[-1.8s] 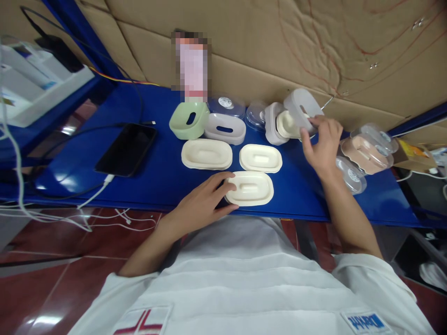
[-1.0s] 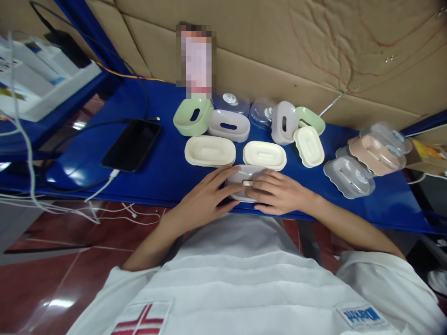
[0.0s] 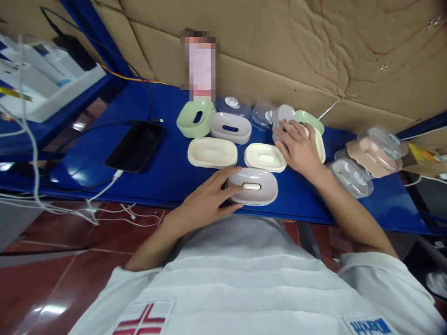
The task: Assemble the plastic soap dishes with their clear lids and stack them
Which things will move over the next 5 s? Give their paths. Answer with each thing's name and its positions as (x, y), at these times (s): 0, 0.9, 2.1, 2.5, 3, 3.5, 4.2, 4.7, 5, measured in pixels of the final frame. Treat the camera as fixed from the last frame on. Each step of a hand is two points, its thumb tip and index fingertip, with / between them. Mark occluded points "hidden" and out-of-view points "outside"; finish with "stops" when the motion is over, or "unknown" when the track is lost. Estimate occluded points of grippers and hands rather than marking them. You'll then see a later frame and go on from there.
large grey slotted soap tray: (252, 186) (252, 187) (252, 184) (360, 167) (358, 168) (365, 171) stops
large clear lid with sticker: (265, 115) (267, 115) (254, 179) (362, 163) (360, 165) (369, 169) stops
grey slotted soap tray: (283, 119) (291, 127) (291, 127) (291, 127) (291, 127) (292, 125) (289, 132) (265, 155) (264, 155)
left hand: (240, 204)/(245, 193) (239, 204)/(244, 193) (241, 202)/(239, 164) (239, 197)/(243, 169) (239, 200)/(245, 180) (255, 174)/(259, 165) (251, 171)/(257, 162) (252, 166)/(258, 157) (255, 162)/(256, 156)
right hand: (283, 141)/(278, 129) (267, 129)/(269, 101) (257, 203)/(244, 184) (339, 182)/(364, 156) (321, 173)/(327, 148) (282, 144)/(288, 128) (281, 149)/(278, 142) (276, 169)/(269, 166) (269, 173)/(266, 165)

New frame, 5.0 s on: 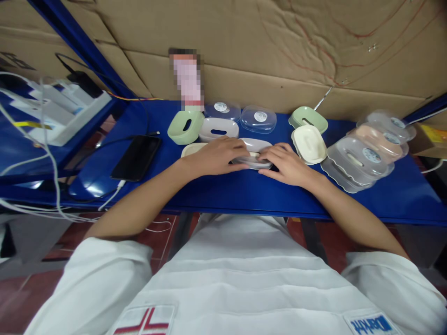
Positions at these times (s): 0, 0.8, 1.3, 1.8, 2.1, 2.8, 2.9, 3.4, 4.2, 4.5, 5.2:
grey slotted soap tray: (254, 154) (252, 154) (254, 154) (254, 154) (254, 154) (252, 156) (253, 156) (251, 157) (251, 161) (251, 154) (308, 115)
clear lid with sticker: (258, 119) (258, 119) (258, 119) (258, 119) (260, 119) (261, 137) (252, 151) (249, 153) (250, 157) (250, 149) (310, 110)
green slotted soap tray: (309, 119) (309, 119) (309, 119) (309, 119) (309, 119) (309, 119) (309, 119) (309, 119) (304, 118) (282, 129) (281, 138)
cream soap dish base: (309, 144) (309, 144) (302, 136) (294, 139) (294, 141) (294, 141) (294, 141) (294, 141) (294, 141) (286, 161) (276, 164)
green slotted soap tray: (186, 127) (216, 117) (232, 115) (221, 118) (202, 123) stops
left hand: (245, 162)/(247, 155) (214, 131)/(210, 126) (225, 133)/(228, 125) (216, 132)/(219, 125) (233, 143)/(241, 135) (244, 167)/(256, 137) (244, 168)/(254, 135) (243, 170)/(247, 146) (241, 176)/(254, 146) (244, 171)/(256, 136) (250, 163)/(261, 147)
right hand: (260, 171)/(258, 163) (264, 164)/(256, 155) (283, 151)/(281, 141) (280, 145)/(273, 132) (271, 137)/(268, 124) (273, 151)/(271, 134) (267, 166)/(260, 145) (262, 171)/(250, 148) (286, 121)/(303, 112) (282, 120)/(285, 118) (299, 117)/(312, 102)

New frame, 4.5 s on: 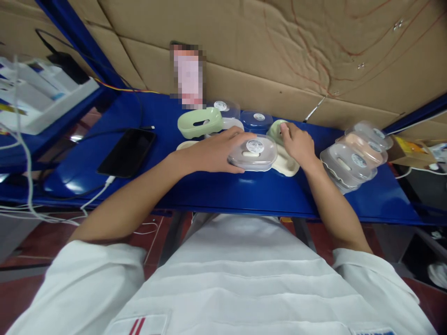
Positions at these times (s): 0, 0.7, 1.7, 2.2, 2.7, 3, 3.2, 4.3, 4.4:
grey slotted soap tray: (253, 154) (305, 121) (299, 130) stops
clear lid with sticker: (254, 150) (307, 117) (302, 127) stops
green slotted soap tray: (280, 132) (281, 141) (265, 140) (266, 137) (252, 169) (252, 169) (258, 168) (254, 159) (253, 159)
cream soap dish base: (285, 163) (275, 165) (263, 167) (259, 168) (252, 178) (252, 177) (257, 176) hidden hidden
left hand: (244, 171)/(257, 138) (250, 163)/(261, 148) (248, 179)/(251, 169) (247, 178)/(246, 170) (245, 179)/(250, 166) (245, 176)/(250, 165) (246, 175)/(249, 167) (244, 170)/(248, 164) (244, 170)/(247, 163)
right hand: (281, 124)/(282, 122) (296, 123)/(307, 109) (268, 140)/(268, 128) (263, 149)/(263, 135) (253, 185)/(247, 159) (252, 182)/(245, 159) (260, 185)/(250, 158) (256, 131)/(257, 114) (257, 130)/(258, 114)

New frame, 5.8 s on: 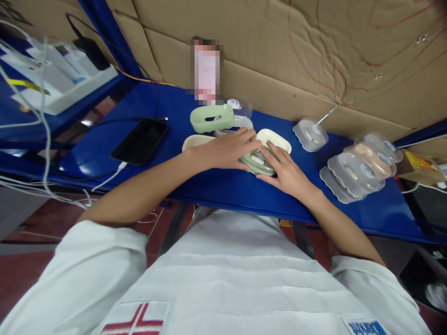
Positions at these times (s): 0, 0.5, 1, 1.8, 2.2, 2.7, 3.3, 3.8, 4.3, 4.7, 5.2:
clear lid with sticker: (259, 157) (263, 154) (314, 122) (324, 122) (334, 124) stops
green slotted soap tray: (258, 162) (262, 159) (310, 125) (320, 126) (331, 127) stops
cream soap dish base: (275, 141) (275, 141) (275, 141) (275, 141) (275, 141) (285, 138) (285, 139) (285, 139) (284, 138) (271, 142) (276, 139)
cream soap dish base: (198, 144) (198, 144) (198, 144) (198, 144) (198, 144) (258, 153) (252, 160) (260, 158) (260, 154) stops
grey slotted soap tray: (237, 125) (237, 125) (237, 125) (237, 125) (237, 125) (237, 125) (240, 130) (259, 142) (257, 140) (257, 127) (260, 127)
left hand: (249, 168)/(256, 150) (252, 164)/(261, 146) (256, 172)/(272, 152) (255, 170)/(268, 155) (248, 156)/(243, 148) (259, 171)/(268, 168) (236, 139)/(247, 139) (255, 149)/(265, 145) (248, 147)/(252, 143) (248, 137)/(250, 131) (251, 140)/(254, 134)
right hand: (257, 178)/(257, 146) (262, 171)/(262, 144) (304, 134)/(319, 119) (298, 136)/(303, 121) (290, 142)/(291, 129) (273, 153)/(269, 143) (262, 167)/(256, 161) (267, 157)/(271, 146) (285, 151)/(281, 145) (277, 151)/(270, 147) (279, 149)/(274, 145)

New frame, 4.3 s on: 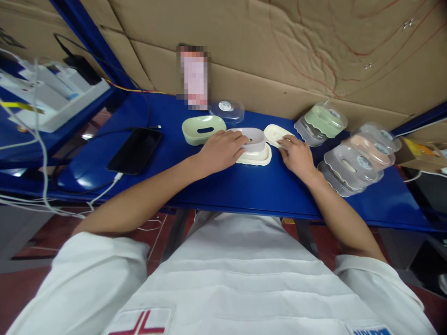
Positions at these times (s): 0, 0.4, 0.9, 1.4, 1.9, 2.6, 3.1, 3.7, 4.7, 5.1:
cream soap dish base: (279, 136) (264, 141) (270, 138) (240, 183) (253, 168) (246, 159) (245, 160) hidden hidden hidden
cream soap dish base: (254, 156) (254, 156) (254, 156) (254, 156) (254, 156) (254, 156) (254, 156) (254, 156) (267, 139) (236, 148)
grey slotted soap tray: (248, 140) (246, 128) (249, 128) (241, 97) (252, 154) (247, 159) (248, 159) (251, 165) (238, 170) (241, 176)
clear lid with sticker: (227, 111) (227, 111) (227, 111) (227, 111) (227, 111) (232, 109) (233, 111) (249, 160) (237, 167) (240, 172)
left hand: (242, 148)/(246, 144) (241, 138)/(243, 132) (244, 141)/(247, 134) (238, 117)/(239, 111) (246, 163)/(248, 160) (232, 119)/(241, 106) (236, 109)/(242, 101) (252, 175)/(259, 168) (232, 184)/(229, 173) (232, 192)/(232, 175)
right hand: (281, 149)/(276, 143) (272, 150)/(265, 146) (274, 148)/(268, 144) (249, 199)/(239, 196) (279, 149)/(274, 145) (256, 174)/(247, 167) (254, 175)/(244, 167) (253, 176)/(250, 148) (263, 156)/(257, 141) (262, 163)/(251, 143)

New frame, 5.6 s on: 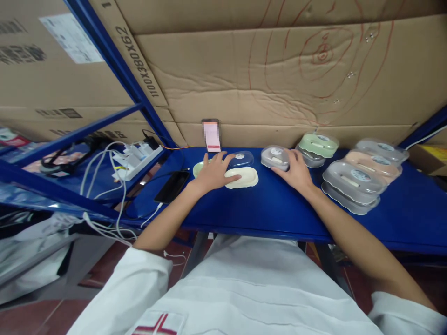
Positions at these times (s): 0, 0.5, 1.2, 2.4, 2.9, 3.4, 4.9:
cream soap dish base: (242, 178) (256, 185) (260, 191) (253, 172) (249, 168) (249, 162) hidden
green slotted soap tray: (203, 169) (227, 170) (261, 181) (252, 167) (248, 166) (250, 162) (241, 160)
grey slotted soap tray: (276, 159) (286, 158) stops
clear lid with sticker: (276, 154) (287, 155) stops
clear lid with sticker: (240, 159) (240, 159) (240, 159) (243, 143) (235, 141) (232, 135) (238, 141)
left hand: (239, 178)/(236, 159) (243, 185)/(248, 173) (257, 198)/(263, 189) (236, 172)/(235, 167) (238, 172)/(236, 164) (232, 185)/(229, 173) (243, 180)/(239, 166)
right hand: (272, 169)/(282, 150) (258, 188)/(252, 181) (260, 200)/(253, 179) (266, 192)/(259, 180) (266, 189)/(259, 175) (330, 222)/(313, 194) (275, 171)/(278, 149)

